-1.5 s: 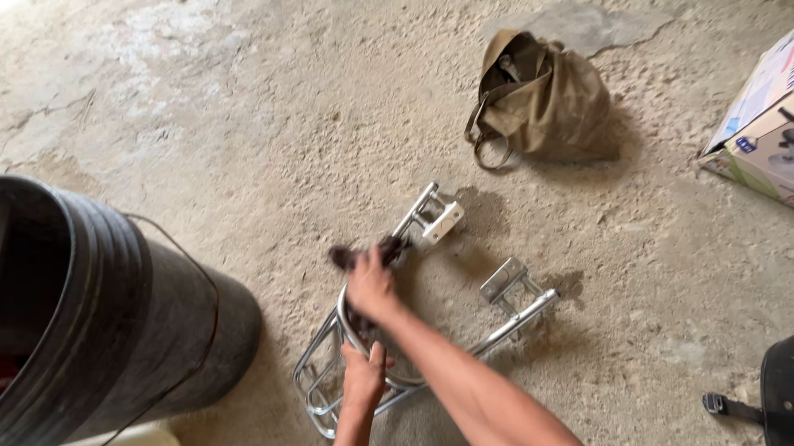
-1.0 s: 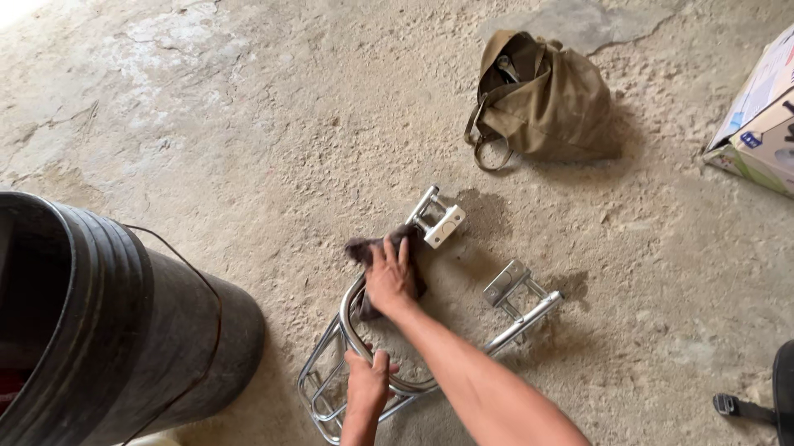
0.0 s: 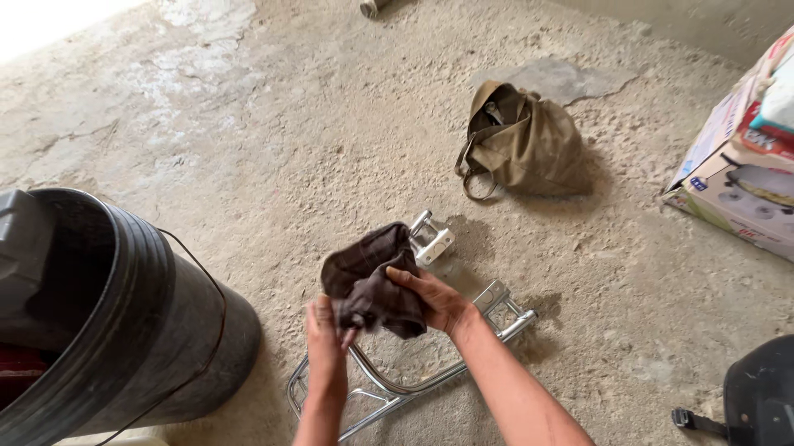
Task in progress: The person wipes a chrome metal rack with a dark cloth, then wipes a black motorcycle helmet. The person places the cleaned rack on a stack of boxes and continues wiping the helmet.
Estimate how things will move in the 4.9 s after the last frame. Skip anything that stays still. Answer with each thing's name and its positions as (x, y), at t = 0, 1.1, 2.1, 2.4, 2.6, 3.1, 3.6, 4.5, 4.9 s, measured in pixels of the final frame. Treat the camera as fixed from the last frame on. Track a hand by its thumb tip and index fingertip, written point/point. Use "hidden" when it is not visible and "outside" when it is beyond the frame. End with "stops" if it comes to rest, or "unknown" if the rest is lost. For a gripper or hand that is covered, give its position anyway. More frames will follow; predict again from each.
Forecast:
dark cloth: (375, 282) (359, 278) (351, 288) (374, 267) (339, 309) (371, 270) (357, 287) (376, 264) (378, 265)
left hand: (334, 300)/(324, 305) (333, 297)/(345, 291) (361, 343)/(351, 346) (358, 347)/(337, 352) (357, 343)/(335, 353) (359, 351)/(343, 353) (359, 350)/(335, 353) (361, 346)/(341, 352) (360, 347)/(343, 352)
right hand: (398, 268)/(377, 267) (355, 305)/(351, 278) (374, 308)/(342, 282) (381, 298)/(361, 259) (365, 334)/(340, 295) (374, 279)/(366, 261) (371, 306)/(349, 279) (380, 280)/(372, 254) (395, 279)/(372, 259)

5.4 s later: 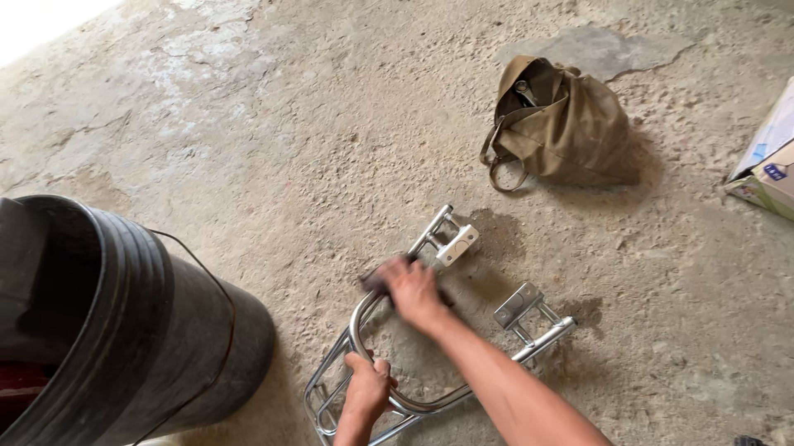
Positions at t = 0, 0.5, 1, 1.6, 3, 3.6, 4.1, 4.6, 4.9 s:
dark cloth: (392, 278) (361, 302) (349, 340) (347, 328) (358, 311) (398, 396) (474, 357) (501, 365) (444, 392)
left hand: (381, 359)/(366, 361) (381, 359)/(364, 363) (384, 352)/(372, 362) (380, 360)/(362, 365) (385, 354)/(381, 352) (374, 350)/(360, 347) (409, 348)/(384, 359) (410, 344)/(390, 363) (409, 352)/(393, 363)
right hand: (396, 287)/(380, 276) (393, 316)/(354, 301) (381, 348)/(338, 338) (364, 335)/(342, 312) (376, 327)/(347, 308) (431, 405)/(395, 409) (490, 386)/(475, 350) (486, 375)/(463, 352) (458, 422)/(436, 377)

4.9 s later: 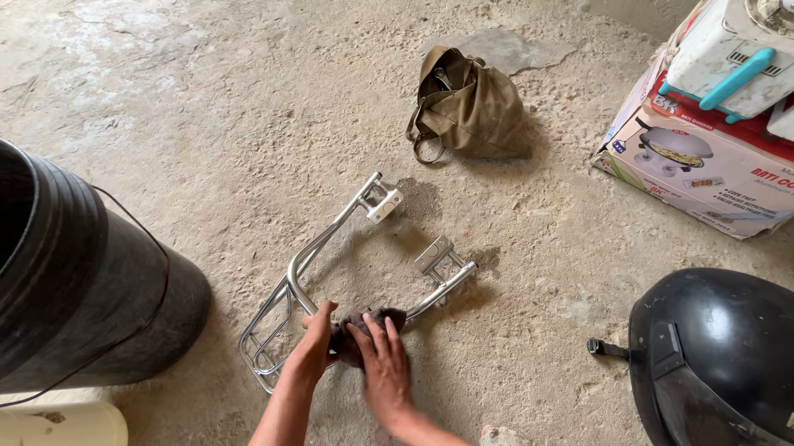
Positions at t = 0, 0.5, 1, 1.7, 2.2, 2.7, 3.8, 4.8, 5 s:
dark cloth: (365, 333) (360, 338) (375, 330) (426, 301) (369, 322) (385, 320) (344, 331) (380, 289) (447, 271)
left hand: (335, 303)/(323, 317) (332, 314)/(328, 320) (333, 311)/(328, 319) (334, 310)/(325, 320) (315, 293)/(319, 322) (329, 296)/(305, 322) (321, 295)/(332, 322) (334, 304)/(286, 313) (354, 306)/(298, 283)
right hand: (377, 359)/(358, 319) (365, 371)/(345, 331) (398, 343)/(362, 315) (417, 310)/(393, 301) (371, 338)/(342, 316) (393, 338)/(371, 313) (360, 341)/(347, 317) (390, 311)/(387, 280) (440, 289)/(425, 256)

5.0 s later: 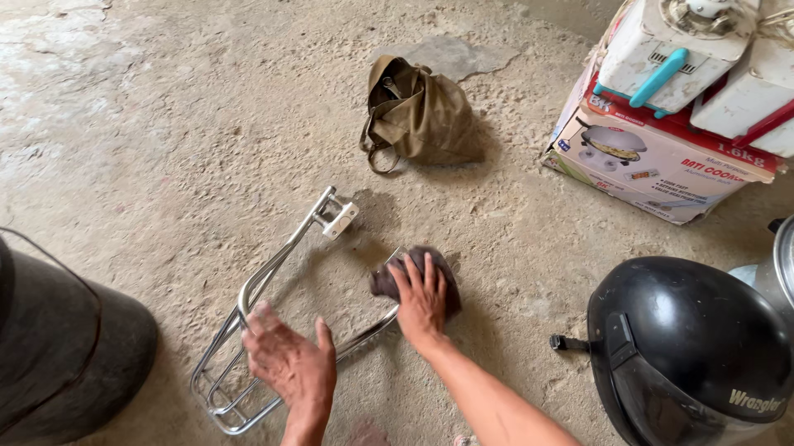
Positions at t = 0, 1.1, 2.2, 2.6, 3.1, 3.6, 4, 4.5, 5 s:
dark cloth: (416, 278) (405, 267) (372, 324) (382, 321) (379, 319) (359, 341) (319, 359) (350, 332) (362, 328)
left hand: (323, 324)/(260, 307) (348, 356)/(320, 341) (337, 353)/(309, 316) (330, 367)/(288, 315) (303, 359)/(270, 311) (279, 328)/(279, 325) stops
right hand: (410, 297)/(392, 265) (403, 281)/(392, 246) (356, 347)/(351, 321) (361, 345)/(363, 315) (365, 338)/(372, 313) (362, 371)/(345, 329) (310, 376)/(312, 343) (340, 342)/(350, 326) (359, 343)/(361, 325)

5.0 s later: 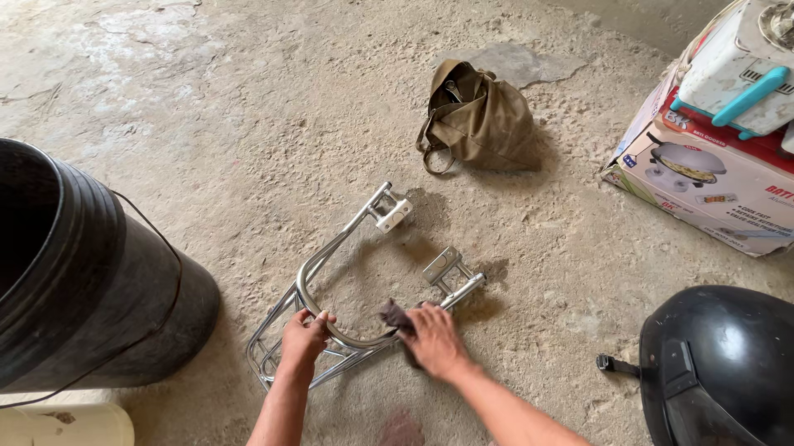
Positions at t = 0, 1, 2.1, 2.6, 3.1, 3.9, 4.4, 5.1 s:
dark cloth: (401, 322) (366, 326) (314, 311) (305, 291) (348, 250) (293, 270) (306, 269) (342, 218)
left hand: (324, 313)/(318, 309) (326, 316)/(319, 311) (264, 273)/(298, 289) (264, 271)/(298, 281) (284, 272)/(303, 280) (283, 276)/(303, 280) (288, 268)/(316, 271) (333, 262)/(311, 243)
right hand: (396, 335)/(399, 319) (368, 336)/(380, 327) (311, 330)/(317, 286) (293, 276)/(308, 253) (334, 228)/(346, 212) (304, 266)/(299, 263) (301, 276)/(302, 262) (339, 236)/(352, 215)

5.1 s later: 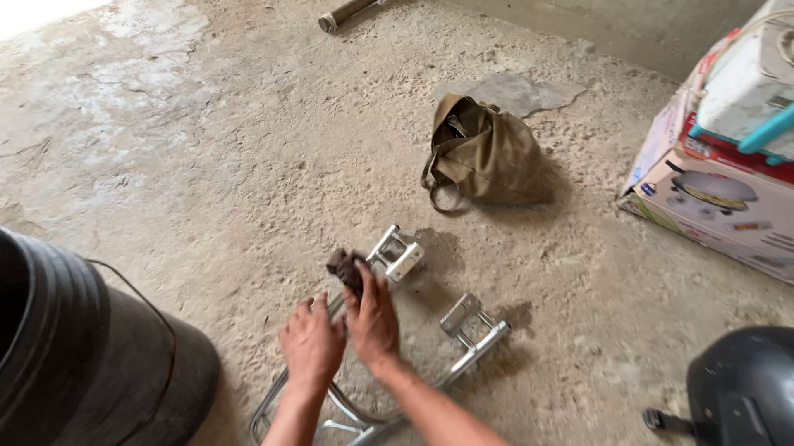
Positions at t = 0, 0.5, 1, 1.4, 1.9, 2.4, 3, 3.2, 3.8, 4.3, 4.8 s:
chrome metal rack: (370, 362) (385, 353) (376, 366) (378, 356) (331, 327) (305, 345) (335, 327) (339, 336) (343, 332) (346, 340) (341, 330)
dark cloth: (349, 271) (370, 274) (338, 305) (321, 328) (339, 270) (401, 212) (352, 211) (342, 220) (336, 333) (380, 348) (372, 253)
left hand: (339, 319)/(315, 297) (339, 321)/(331, 308) (322, 311)/(313, 312) (295, 368)/(284, 352) (230, 316)/(198, 316) (231, 218)/(239, 247) (308, 201)/(308, 219) (287, 202)/(292, 217) (303, 216)/(307, 215) (306, 225)/(305, 232) (271, 250)/(259, 236)
right hand: (345, 292)/(359, 266) (362, 274)/(356, 259) (345, 308)/(341, 292) (300, 356)/(331, 315) (326, 273)/(340, 269) (386, 224)/(390, 213) (365, 213)/(360, 206) (344, 241)/(351, 207) (324, 379)/(343, 334) (372, 374)/(386, 346) (382, 260)/(371, 257)

